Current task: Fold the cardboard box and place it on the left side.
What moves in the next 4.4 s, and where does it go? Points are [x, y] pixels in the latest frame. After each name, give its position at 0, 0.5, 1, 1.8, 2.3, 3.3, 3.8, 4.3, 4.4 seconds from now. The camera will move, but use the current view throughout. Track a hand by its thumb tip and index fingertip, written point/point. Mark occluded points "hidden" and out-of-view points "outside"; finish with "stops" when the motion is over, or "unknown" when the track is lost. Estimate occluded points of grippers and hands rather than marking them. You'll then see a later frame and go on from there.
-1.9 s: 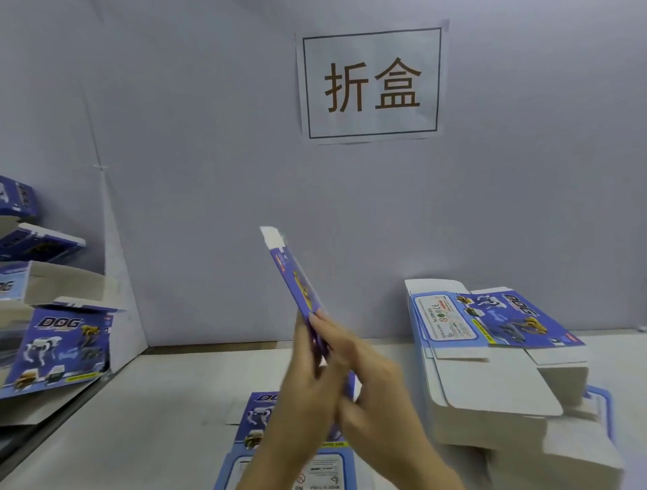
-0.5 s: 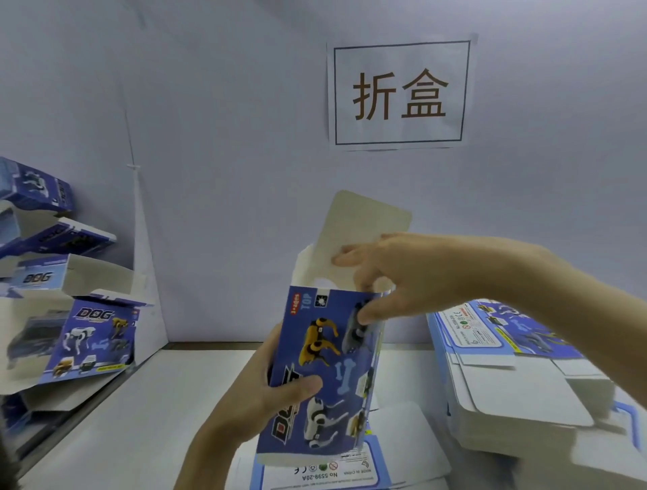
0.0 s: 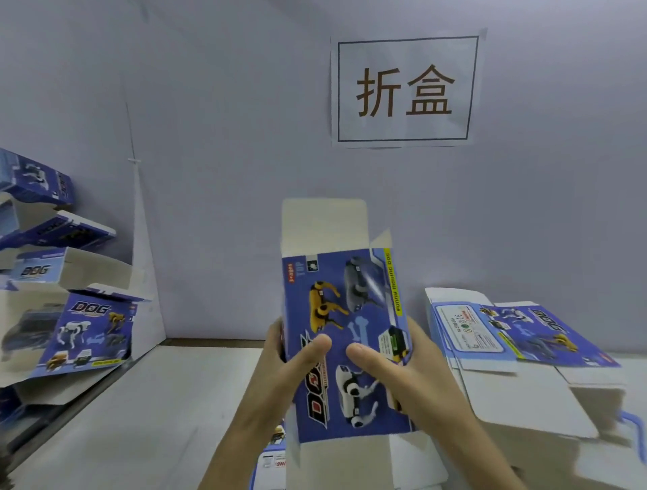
blue robot dog cardboard box: [346, 343] [355, 351] [369, 349] [391, 383] [383, 401] [384, 348] [356, 337] [366, 349] [364, 348]
left hand: [337, 349]/[315, 313] [301, 338]/[301, 328] [334, 338]/[309, 324] [355, 322]/[367, 297] [354, 322]/[354, 312] [339, 307]/[313, 275] [411, 399]/[331, 273] [405, 424]/[359, 284] [397, 421]/[355, 286]
right hand: [343, 351]/[360, 321] [405, 342]/[390, 370] [422, 344]/[406, 359] [468, 303]/[414, 295] [431, 345]/[395, 336] [420, 352]/[407, 327] [425, 327]/[422, 334] [478, 325]/[446, 291] [499, 330]/[456, 295]

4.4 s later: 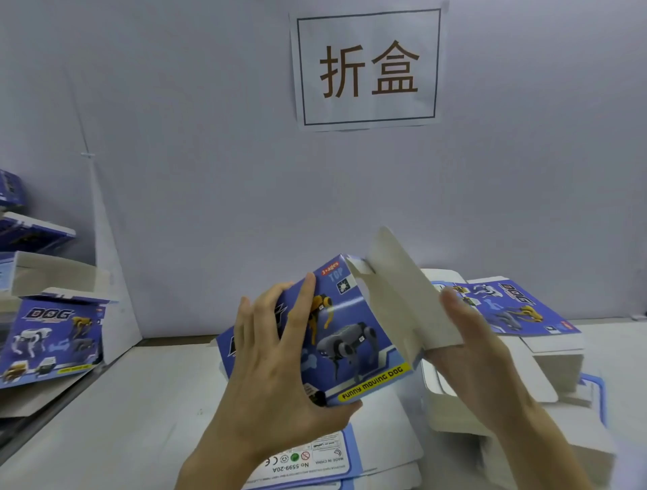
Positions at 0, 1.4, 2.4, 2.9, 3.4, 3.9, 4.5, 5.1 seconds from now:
blue robot dog cardboard box: [321, 333] [318, 341] [304, 325] [314, 334] [287, 327] [304, 330] [348, 336] [343, 340]
left hand: [363, 403]/[314, 272] [364, 408]/[321, 281] [361, 374]/[289, 266] [367, 382]/[310, 274] [340, 335]/[228, 261] [273, 301]/[258, 294] [273, 323]/[291, 319] [256, 315]/[291, 333]
right hand: [448, 305]/[410, 273] [424, 289]/[393, 294] [379, 325]/[362, 293] [364, 333]/[369, 268] [349, 372]/[376, 273] [358, 332]/[346, 307] [409, 306]/[394, 306] [417, 300]/[404, 307]

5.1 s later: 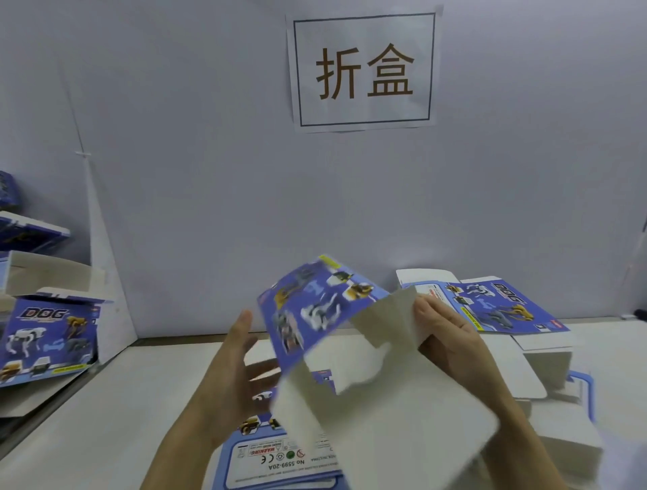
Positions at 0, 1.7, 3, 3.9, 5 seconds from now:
blue robot dog cardboard box: [339, 338] [282, 343] outside hidden hidden
blue robot dog cardboard box: [268, 439] [268, 439] [268, 439] [284, 417] [286, 301]
left hand: [253, 314]/[287, 332] [203, 302]/[232, 304] [217, 280]/[218, 260] [329, 436]/[320, 417] [301, 323]/[248, 280]
right hand: [411, 299]/[398, 306] [414, 301]/[408, 298] [329, 340]/[307, 363] [348, 391]/[341, 384] [348, 324]/[339, 308]

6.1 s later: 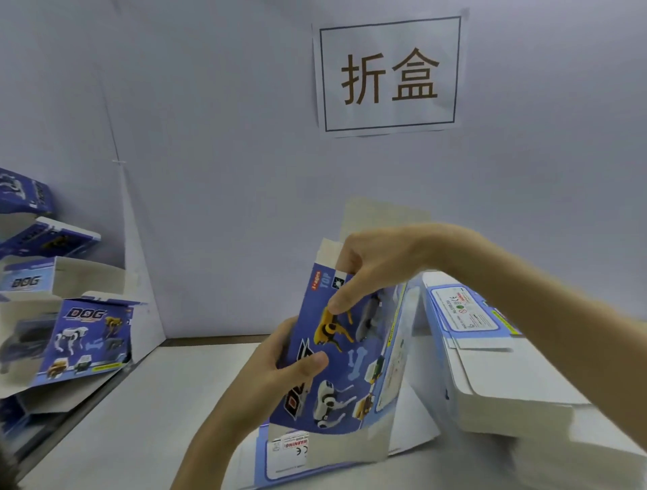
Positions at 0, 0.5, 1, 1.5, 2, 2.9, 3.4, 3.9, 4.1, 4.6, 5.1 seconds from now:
blue robot dog cardboard box: [342, 349] [327, 356] [343, 331] [348, 329] [365, 331] [368, 331] [369, 325] [399, 340] [396, 379] [393, 398] [394, 409]
left hand: [336, 355]/[322, 323] [325, 378]/[316, 330] [336, 335]/[315, 307] [303, 322]/[290, 309] [311, 319]/[301, 300] [310, 322]/[301, 302] [325, 322]/[295, 287] [381, 366]/[326, 275] [367, 327]/[320, 259] [357, 363]/[328, 282] [354, 369]/[332, 283]
right hand: [321, 307]/[345, 299] [319, 270]/[326, 269] [365, 328]/[362, 317] [391, 329]/[386, 344] [413, 321]/[402, 326] [414, 323]/[406, 330] [405, 320]/[402, 323] [438, 327]/[415, 290] [422, 331]/[421, 261] [413, 341]/[418, 259] [425, 352]/[409, 314]

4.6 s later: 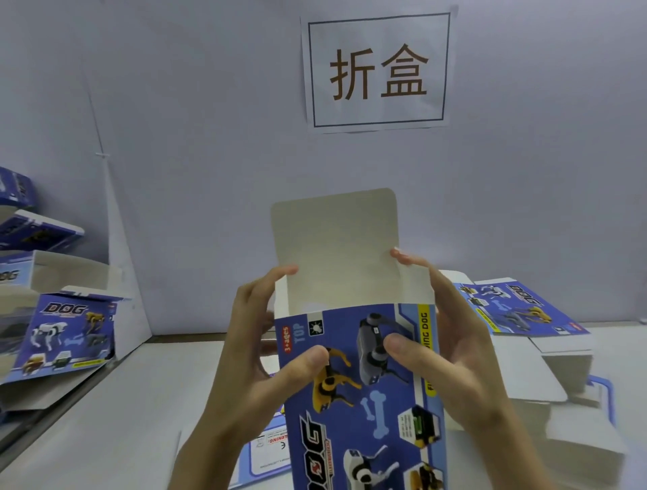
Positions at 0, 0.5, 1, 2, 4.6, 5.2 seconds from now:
blue robot dog cardboard box: [359, 394] [359, 405] [371, 407] [354, 418] [366, 395] [305, 322]
left hand: [327, 358]/[301, 276] [323, 364]/[305, 278] [324, 368]/[309, 283] [233, 296]/[254, 331] [314, 327]/[310, 293] [354, 395]/[290, 251]
right hand: [386, 336]/[393, 254] [396, 348]/[382, 310] [410, 351]/[391, 301] [354, 376]/[358, 315] [423, 304]/[403, 291] [444, 269]/[465, 242]

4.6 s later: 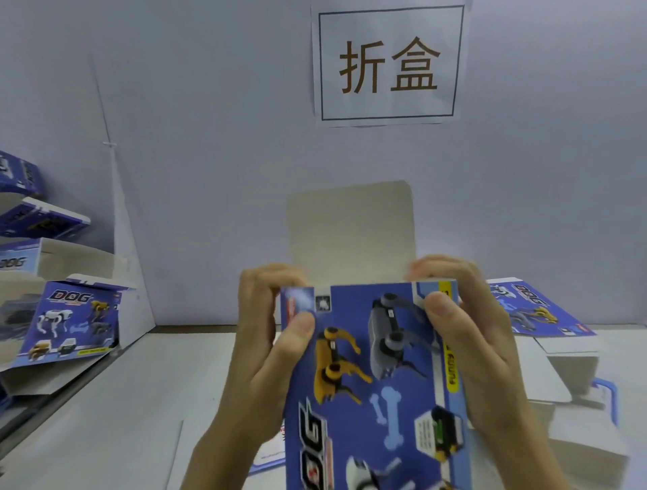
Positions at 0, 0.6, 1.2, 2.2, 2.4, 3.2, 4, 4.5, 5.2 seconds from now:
blue robot dog cardboard box: [372, 389] [311, 315] [327, 326] [317, 339] [316, 337] [322, 324] [318, 326] [363, 388] [381, 393]
left hand: [321, 320]/[317, 285] [358, 389]/[297, 244] [373, 392]/[354, 265] [382, 396]/[346, 273] [384, 399]/[354, 276] [396, 364]/[332, 253] [392, 354]/[319, 257] [332, 311]/[322, 262] [320, 310]/[317, 294]
right hand: [432, 300]/[411, 286] [453, 266]/[475, 239] [484, 293]/[432, 271] [449, 279]/[424, 284] [454, 276]/[431, 280] [414, 300]/[396, 250] [364, 317]/[357, 267] [410, 308]/[396, 280] [421, 303]/[409, 290]

